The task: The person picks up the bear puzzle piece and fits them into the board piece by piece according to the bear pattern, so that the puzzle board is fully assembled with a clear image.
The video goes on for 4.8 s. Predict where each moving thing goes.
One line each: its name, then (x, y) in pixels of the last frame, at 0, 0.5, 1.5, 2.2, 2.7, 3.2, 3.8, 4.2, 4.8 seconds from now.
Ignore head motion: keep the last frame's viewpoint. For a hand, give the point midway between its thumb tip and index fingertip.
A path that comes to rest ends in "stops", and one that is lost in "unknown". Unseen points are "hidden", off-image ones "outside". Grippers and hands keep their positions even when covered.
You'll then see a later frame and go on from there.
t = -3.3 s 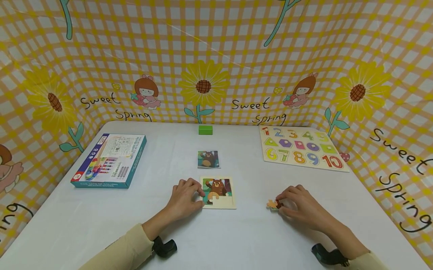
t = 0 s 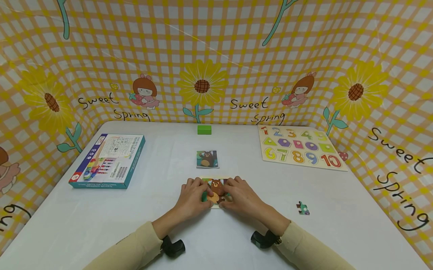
teal and brown corner puzzle piece: (302, 208) (302, 208) (302, 208) (302, 208) (302, 208) (302, 208) (302, 208) (296, 205) (255, 199)
right hand: (232, 200) (232, 200) (232, 200) (270, 200) (302, 204) (312, 208) (314, 209) (308, 206) (269, 200)

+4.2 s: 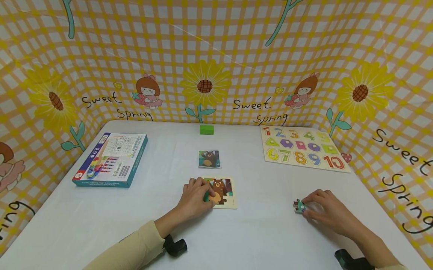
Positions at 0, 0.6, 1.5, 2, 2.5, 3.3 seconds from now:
teal and brown corner puzzle piece: (299, 206) (257, 199) (230, 199) stops
left hand: (225, 199) (225, 199) (225, 199) (225, 199) (234, 199) (236, 199)
right hand: (311, 208) (271, 200) (245, 200) stops

